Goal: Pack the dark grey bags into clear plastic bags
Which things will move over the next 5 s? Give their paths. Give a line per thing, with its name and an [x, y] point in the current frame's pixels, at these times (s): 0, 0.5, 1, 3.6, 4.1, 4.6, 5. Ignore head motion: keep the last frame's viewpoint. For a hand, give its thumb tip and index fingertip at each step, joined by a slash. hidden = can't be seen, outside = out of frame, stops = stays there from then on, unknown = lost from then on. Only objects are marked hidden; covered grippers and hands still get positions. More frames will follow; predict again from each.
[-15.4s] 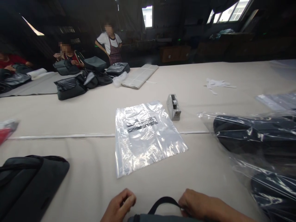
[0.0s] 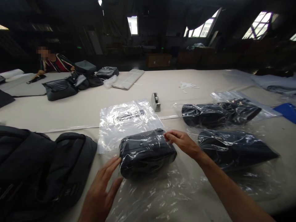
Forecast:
dark grey fabric bag: [147, 154] [147, 150] [144, 152] [199, 133] stops
clear plastic bag: [149, 171] [148, 163] [146, 164] [199, 140] stops
dark grey fabric bag: [23, 165] [23, 165] [23, 165] [23, 165] [23, 165] outside [27, 192]
left hand: [118, 182]/[120, 166] [157, 166]/[155, 145] [143, 177]/[152, 166] unknown

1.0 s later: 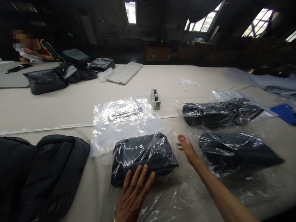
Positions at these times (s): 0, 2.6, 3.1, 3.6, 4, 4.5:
dark grey fabric bag: [144, 159] [203, 135] stops
clear plastic bag: [147, 174] [203, 142] stops
dark grey fabric bag: [16, 173] [16, 173] [16, 173] outside [8, 207] [155, 180]

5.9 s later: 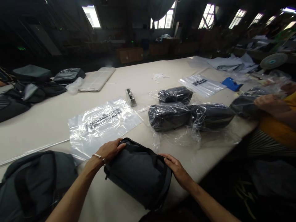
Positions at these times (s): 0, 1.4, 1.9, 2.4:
dark grey fabric bag: [138, 173] [137, 188] [142, 189] [144, 177]
right hand: [164, 157]/[158, 154] [173, 157]/[160, 163] [154, 155]/[155, 160] [157, 145]/[159, 149]

